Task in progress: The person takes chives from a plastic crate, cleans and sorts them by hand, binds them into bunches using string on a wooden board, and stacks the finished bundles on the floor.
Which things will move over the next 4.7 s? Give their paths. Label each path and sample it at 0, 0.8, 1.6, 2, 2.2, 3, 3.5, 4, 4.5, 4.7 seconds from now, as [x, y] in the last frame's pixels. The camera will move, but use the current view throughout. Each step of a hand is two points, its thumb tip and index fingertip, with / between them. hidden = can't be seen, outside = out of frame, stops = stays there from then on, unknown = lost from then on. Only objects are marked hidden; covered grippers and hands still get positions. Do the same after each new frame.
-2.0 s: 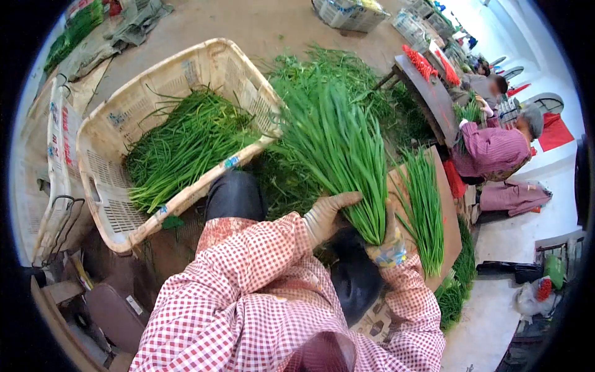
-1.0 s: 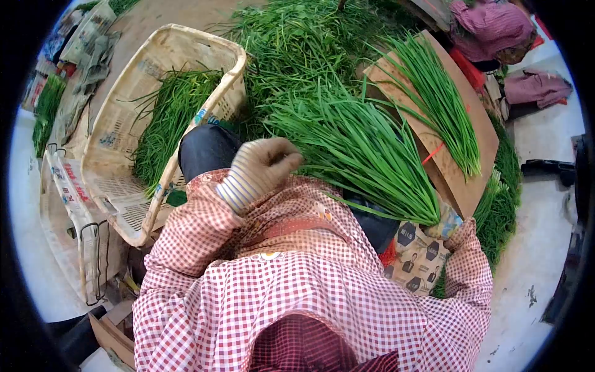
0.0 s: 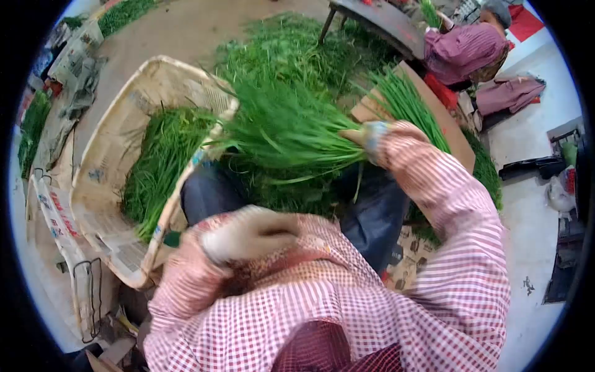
bunch of green chives: [293, 130] [361, 145] [427, 136] [430, 127] [430, 125] [423, 121] [412, 115] hidden hidden hidden
left hand: [286, 243]/[292, 228] [319, 119]/[336, 111] [446, 124]/[460, 96] [433, 171]/[453, 151] [431, 169]/[448, 149] [433, 170]/[444, 148] [433, 171]/[451, 148] [394, 191]/[412, 163] [130, 259]/[107, 266] [131, 263]/[120, 274]
right hand: [349, 137]/[366, 137] [400, 194]/[386, 165] [437, 160]/[437, 152] [439, 177]/[439, 158] [441, 180]/[447, 160] [443, 165]/[448, 148] [439, 172]/[444, 153] [434, 175]/[450, 146] [406, 85]/[409, 61] [244, 86]/[227, 72]

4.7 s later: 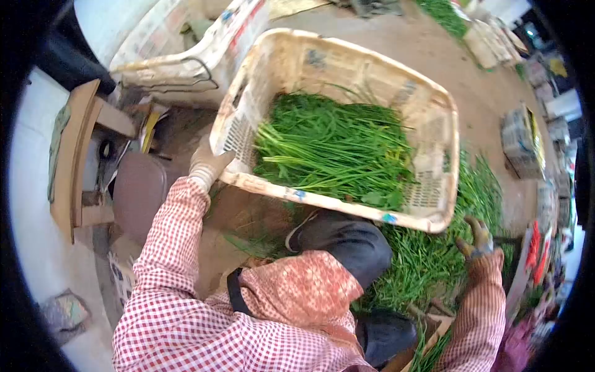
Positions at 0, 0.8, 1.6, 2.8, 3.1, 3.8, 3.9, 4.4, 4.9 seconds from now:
white plastic crate: [335, 135] [274, 108] [305, 107] [350, 141] stops
bunch of green chives: hidden [301, 141] [302, 126] [334, 135] [321, 141] [356, 142] [358, 143] [399, 146] [395, 170]
left hand: [228, 152]/[207, 135] [222, 149]/[212, 137] [224, 144]/[209, 116] [274, 182]/[272, 174] [294, 157]/[290, 158] [342, 141]/[350, 137] [335, 155]/[334, 152] [304, 192]/[297, 183] [357, 166]/[354, 168]
right hand: [459, 244]/[469, 220] [259, 154]/[267, 120] [293, 125]/[291, 107] [330, 120]/[331, 110] [314, 130]/[315, 120] [348, 128]/[352, 116] [355, 127]/[359, 118] [414, 132]/[416, 123] [398, 166]/[404, 153]

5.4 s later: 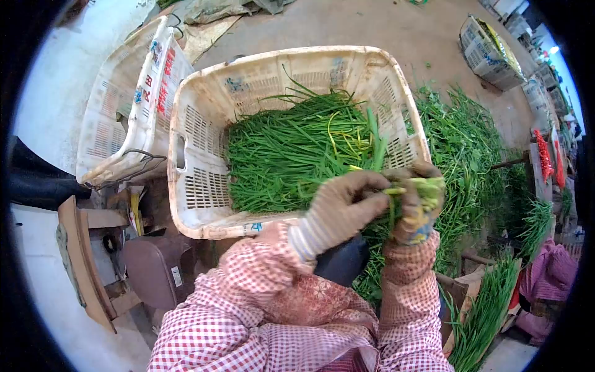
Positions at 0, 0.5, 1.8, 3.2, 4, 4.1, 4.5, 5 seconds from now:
bunch of green chives: [381, 186] [433, 251] [528, 258] [415, 226] [419, 206] [418, 203] [430, 275] [403, 286]
left hand: [387, 205]/[386, 190] [435, 340]/[455, 321] [449, 323]/[482, 269] [436, 204]/[435, 204] [434, 171]/[439, 176] [429, 165]/[435, 169] [444, 261]/[447, 254] [412, 276]/[421, 260]
right hand: [408, 183]/[415, 165] [503, 272]/[518, 259] [494, 276]/[506, 256] [434, 330]/[436, 325] [406, 325]/[407, 321] [422, 321]/[424, 314] [432, 284]/[445, 265] [412, 290]/[414, 275]

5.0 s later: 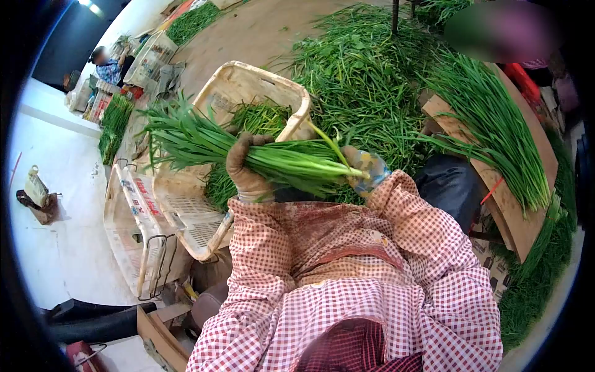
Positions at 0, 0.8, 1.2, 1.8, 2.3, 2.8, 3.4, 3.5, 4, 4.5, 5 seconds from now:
bunch of green chives: [256, 155] [264, 152] [266, 143] [267, 129] [259, 116] [258, 127] [262, 127] [267, 128] [279, 137] [290, 144] [290, 145]
left hand: [236, 145]/[242, 134] [240, 131]/[242, 121] [243, 121]/[254, 124] [243, 110]/[256, 109] [225, 100]/[238, 93] [218, 117]/[232, 109] [235, 112]/[248, 106] [244, 111]/[256, 105] [261, 119]/[272, 116] [269, 123]/[279, 122] [267, 120]/[278, 120]
right hand: [345, 160]/[341, 151] [332, 133]/[324, 130] [401, 126]/[389, 117] [404, 133]/[399, 130] [361, 170]/[365, 156] [332, 153]/[333, 130] [353, 158]/[350, 146] [334, 150]/[333, 139] [339, 151]/[338, 137] [358, 165]/[345, 141] [346, 164]/[338, 142]

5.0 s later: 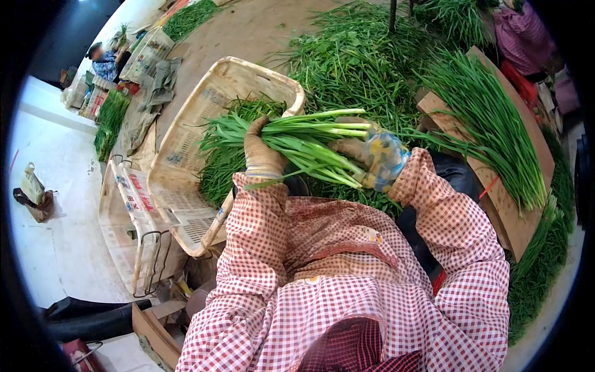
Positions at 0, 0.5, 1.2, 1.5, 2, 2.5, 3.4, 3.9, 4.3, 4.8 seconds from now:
bunch of green chives: [284, 139] [285, 136] [223, 139] [240, 145] [252, 126] [294, 109] [351, 83] [347, 94] [388, 114] hidden
left hand: [262, 115]/[273, 115] [264, 112]/[275, 112] [195, 120]/[202, 118] [220, 123]/[227, 121] [259, 119]/[271, 116] [311, 112]/[319, 108] [346, 104]/[362, 121] [351, 117]/[383, 111] [413, 133]/[427, 119] unknown
right hand: [340, 159]/[332, 137] [349, 151]/[341, 132] [359, 125]/[363, 103] [308, 160]/[322, 143] [340, 186]/[357, 113] [327, 202]/[342, 148] [384, 113]/[386, 100] [380, 143]/[382, 127] [428, 213]/[429, 145] unknown

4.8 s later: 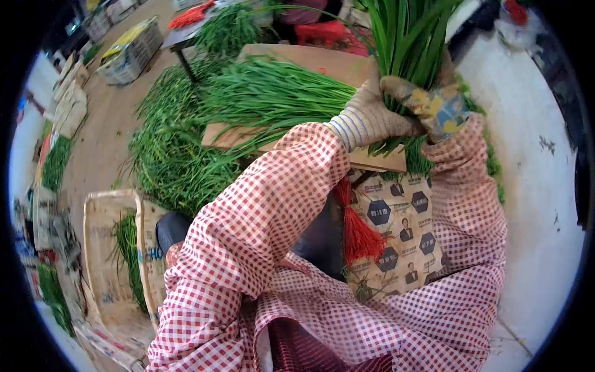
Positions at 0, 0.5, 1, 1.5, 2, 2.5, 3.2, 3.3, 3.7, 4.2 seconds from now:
bunch of green chives: [407, 56] [387, 84] [223, 131] [167, 150] [232, 120] [297, 76] [298, 84] [301, 85] hidden hidden
left hand: [409, 100]/[416, 91] [407, 109]/[403, 85] [216, 113]/[223, 89] [164, 142]/[173, 129] [226, 116]/[238, 99] [218, 46]/[227, 44] [337, 127]/[355, 83] [337, 128]/[354, 84] [340, 128]/[352, 91] [344, 126]/[344, 93]
right hand: [387, 82]/[403, 38] [371, 63]/[379, 51] [310, 123]/[301, 119] [230, 209]/[230, 145] [287, 156]/[286, 142] [356, 99]/[357, 90] [360, 123]/[355, 99] [360, 120]/[357, 96] [404, 137]/[408, 125] [338, 104]/[350, 80]

